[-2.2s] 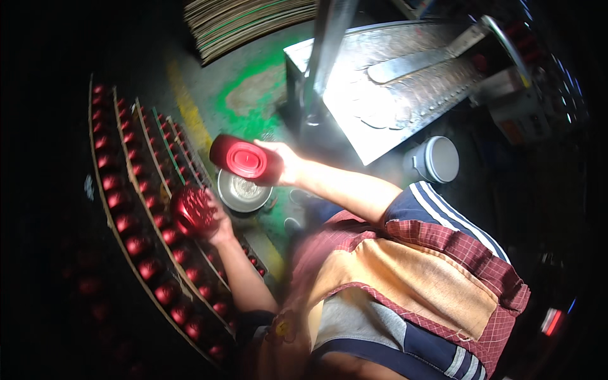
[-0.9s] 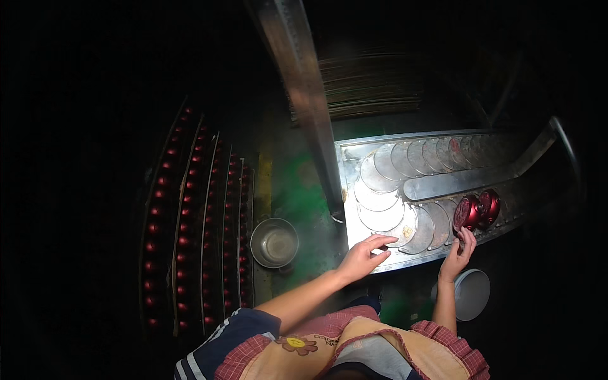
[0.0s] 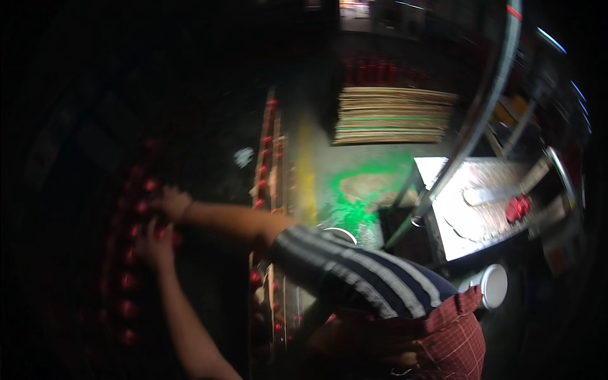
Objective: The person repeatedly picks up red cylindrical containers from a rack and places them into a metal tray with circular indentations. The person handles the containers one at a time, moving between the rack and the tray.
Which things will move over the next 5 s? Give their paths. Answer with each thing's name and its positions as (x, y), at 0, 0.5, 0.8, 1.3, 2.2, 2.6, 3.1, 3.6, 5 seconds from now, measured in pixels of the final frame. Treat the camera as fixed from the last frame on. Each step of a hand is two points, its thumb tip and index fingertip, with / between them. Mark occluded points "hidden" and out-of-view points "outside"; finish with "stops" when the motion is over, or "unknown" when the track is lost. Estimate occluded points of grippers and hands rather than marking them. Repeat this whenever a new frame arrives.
red round flask: (155, 204) (281, 211) (376, 213) (391, 206) (532, 205) (524, 203) (532, 204) stops
red round flask: (159, 236) (238, 237) (299, 235) (393, 223) (501, 214) (514, 206) (526, 208) stops
left hand: (168, 228)/(150, 217) (161, 263)/(150, 263) (301, 279)/(286, 248) (399, 246)/(395, 235) (475, 218)/(470, 205) (500, 224)/(504, 209) (451, 255)/(450, 248) (151, 369)/(137, 365) (280, 306)/(286, 275)
right hand: (163, 221)/(150, 206) (270, 212)/(276, 179) (372, 202)/(361, 192) (376, 196)/(363, 201) (514, 216)/(518, 207) (504, 212)/(508, 203) (477, 244)/(477, 237) (277, 238)/(253, 225) (354, 213)/(345, 210)

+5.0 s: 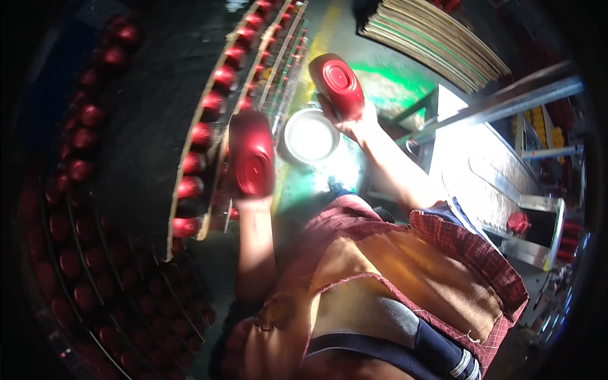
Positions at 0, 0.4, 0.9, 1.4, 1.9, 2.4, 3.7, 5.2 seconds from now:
red round flask: (336, 87) (355, 87) (421, 144) (508, 218) (513, 211) stops
red round flask: (251, 155) (309, 106) (335, 137) (491, 202) (507, 208) stops
red round flask: hidden hidden hidden hidden hidden hidden (116, 38) (402, 109)
left hand: (217, 167)/(238, 132) (276, 118)/(298, 103) (298, 137)/(318, 129) (466, 186)/(472, 170) (481, 208)/(489, 198) (220, 193)/(212, 180) (80, 180)/(65, 182) (270, 114)/(291, 103)
right hand: (346, 94)/(337, 87) (357, 87)/(336, 85) (411, 140)/(398, 132) (491, 211)/(501, 207) (494, 209)/(504, 205) (379, 160)/(377, 149) (119, 74)/(108, 58) (365, 107)/(346, 104)

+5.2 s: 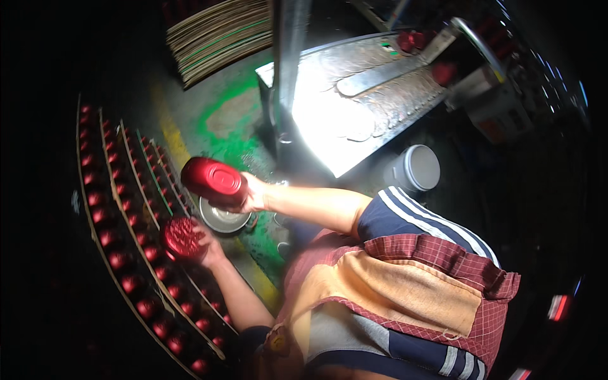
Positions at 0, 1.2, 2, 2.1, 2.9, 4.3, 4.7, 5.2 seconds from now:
red round flask: (215, 181) (456, 82) (442, 132) (442, 132) (442, 132) (442, 132) hidden hidden
red round flask: (184, 238) (392, 130) (392, 130) (392, 130) (392, 130) (392, 130) (392, 130) hidden
red round flask: hidden hidden (55, 321) (55, 321) (60, 290) (213, 177) (405, 129) (431, 77)
red round flask: hidden hidden outside outside outside (184, 241) (271, 220) (412, 91)
left hand: (180, 246)/(184, 221) (390, 113)/(392, 96) outside outside (125, 377)/outside (182, 246)/(184, 219) (272, 215)/(272, 196) (410, 97)/(408, 78)
right hand: (227, 166)/(211, 183) (426, 103)/(433, 90) (87, 275)/(69, 280) (80, 279)/(63, 282) (60, 278)/(48, 276) (223, 163)/(208, 173) (410, 125)/(407, 114) (420, 85)/(424, 73)

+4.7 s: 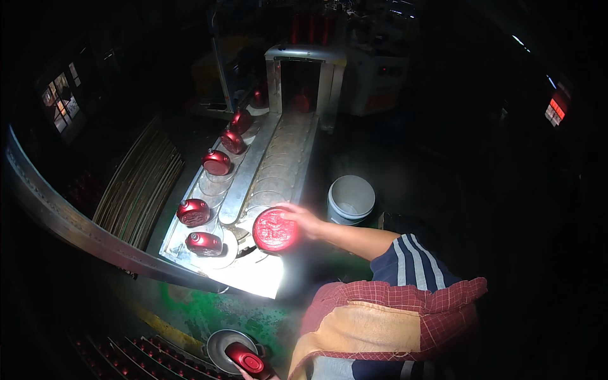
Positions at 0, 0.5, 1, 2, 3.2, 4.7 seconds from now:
red round flask: (276, 229) (277, 144) (295, 121) hidden hidden hidden
red round flask: (245, 358) (268, 178) (292, 142) hidden hidden hidden
red round flask: hidden hidden hidden hidden outside (326, 202)
left hand: (243, 355)/(236, 340) (272, 183)/(257, 170) (303, 170)/(292, 159) unknown
right hand: (281, 217)/(274, 208) (276, 158)/(271, 146) (307, 139)/(303, 130) unknown

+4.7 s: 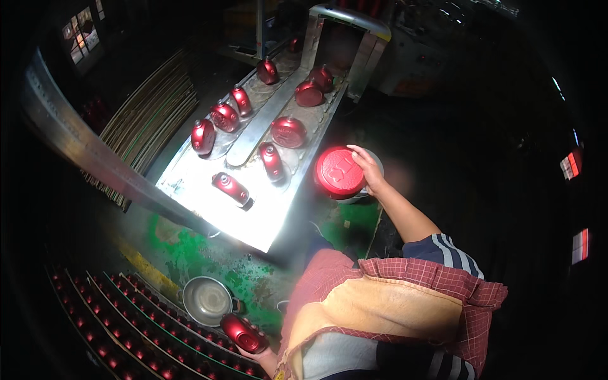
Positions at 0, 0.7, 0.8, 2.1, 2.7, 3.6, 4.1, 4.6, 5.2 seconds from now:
red round flask: (340, 171) (311, 90) (312, 90) hidden hidden hidden hidden hidden hidden
red round flask: (243, 334) (242, 103) (244, 93) (241, 202) hidden hidden hidden hidden hidden
red round flask: hidden hidden hidden hidden hidden hidden outside (147, 346) (184, 367)
red round flask: hidden hidden hidden hidden hidden hidden hidden outside (181, 367)
left hand: (235, 329)/(240, 309) (224, 112)/(203, 114) (228, 98)/(208, 97) (252, 369)/(243, 368) unknown
right hand: (353, 154)/(346, 147) (310, 100)/(306, 91) (311, 98)/(307, 89) (225, 261)/(213, 268) unknown

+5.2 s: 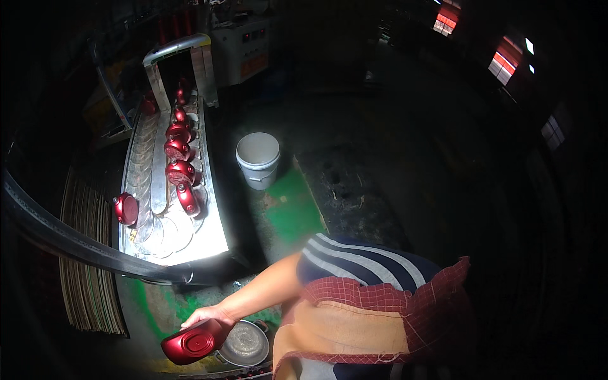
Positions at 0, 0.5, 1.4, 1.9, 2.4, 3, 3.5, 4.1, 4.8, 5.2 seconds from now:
red round flask: (193, 343) (262, 169) (187, 109) (177, 120) (185, 89) (198, 67) (198, 67) hidden hidden hidden
red round flask: (207, 359) (194, 302) (172, 139) (179, 129) (180, 105) (202, 68) (202, 68) hidden hidden hidden
left hand: (227, 354)/(221, 342) (207, 279)/(205, 271) (177, 174)/(166, 171) (184, 168)/(181, 160) (177, 142)/(169, 138) (232, 121)/(226, 124) (266, 98)/(259, 103) unknown
right hand: (181, 325)/(189, 340) (254, 165)/(236, 171) (199, 134)/(193, 126) (180, 155)/(172, 150) (196, 123)/(189, 116) (230, 138)/(222, 137) (255, 139)/(243, 143) unknown

